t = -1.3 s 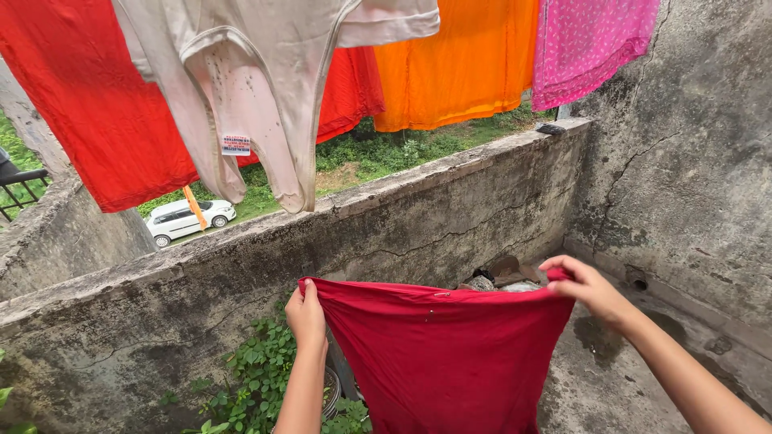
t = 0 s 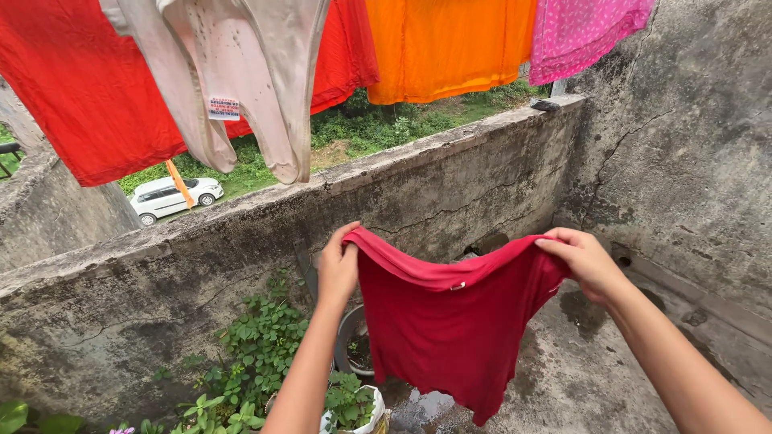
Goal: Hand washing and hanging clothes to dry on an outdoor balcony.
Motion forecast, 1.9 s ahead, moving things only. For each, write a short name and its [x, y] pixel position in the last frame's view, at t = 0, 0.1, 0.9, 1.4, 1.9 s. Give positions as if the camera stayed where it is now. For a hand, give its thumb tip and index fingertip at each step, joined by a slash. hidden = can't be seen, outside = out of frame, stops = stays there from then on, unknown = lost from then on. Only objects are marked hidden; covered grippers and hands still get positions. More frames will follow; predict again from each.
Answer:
dark red shirt: [446, 332] [450, 334] [485, 349] [472, 303] [463, 308]
left hand: [353, 241]/[357, 224] [380, 240]/[387, 222] [495, 279]/[473, 263] [367, 250]/[366, 246] [375, 250]/[368, 232]
right hand: [541, 241]/[538, 246] [509, 260]/[506, 264] [483, 246]/[481, 245] [559, 235]/[549, 219] [580, 228]/[578, 213]

